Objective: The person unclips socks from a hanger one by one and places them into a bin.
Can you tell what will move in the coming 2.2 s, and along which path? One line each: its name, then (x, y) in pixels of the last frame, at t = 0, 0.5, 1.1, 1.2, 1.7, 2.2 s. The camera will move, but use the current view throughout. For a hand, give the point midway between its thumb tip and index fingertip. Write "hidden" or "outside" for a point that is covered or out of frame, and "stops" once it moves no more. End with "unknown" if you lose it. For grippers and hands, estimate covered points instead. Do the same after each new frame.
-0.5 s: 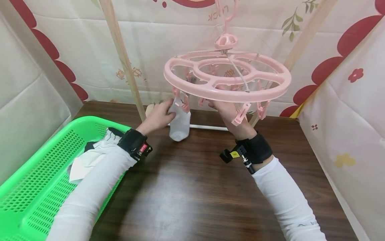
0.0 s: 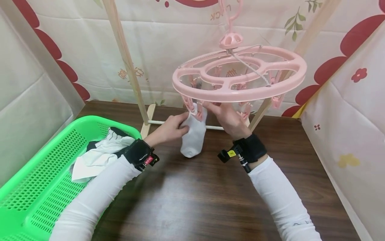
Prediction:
white ankle sock with black logo: (194, 135) (198, 139) (197, 141) (198, 144) (162, 130) (91, 114)
pink round clip hanger: (235, 72) (241, 70) (243, 70) stops
left hand: (196, 123) (199, 130) (200, 134) (201, 136) (169, 121) (95, 96)

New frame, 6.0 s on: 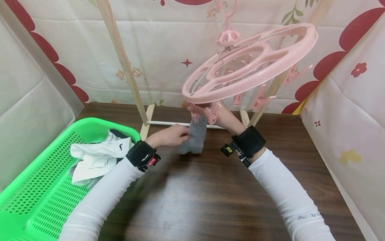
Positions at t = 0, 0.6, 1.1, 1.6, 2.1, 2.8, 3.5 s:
gray sock: (195, 137) (183, 142) (162, 140) (129, 130) (97, 126) (93, 144) (93, 144)
pink round clip hanger: (245, 64) (245, 65) (237, 68) (218, 68) stops
left hand: (193, 139) (184, 140) (167, 128) (129, 113) (94, 111) (114, 126) (177, 127)
right hand: (197, 107) (198, 106) (198, 100) (199, 112) (201, 125) (214, 143) (226, 153)

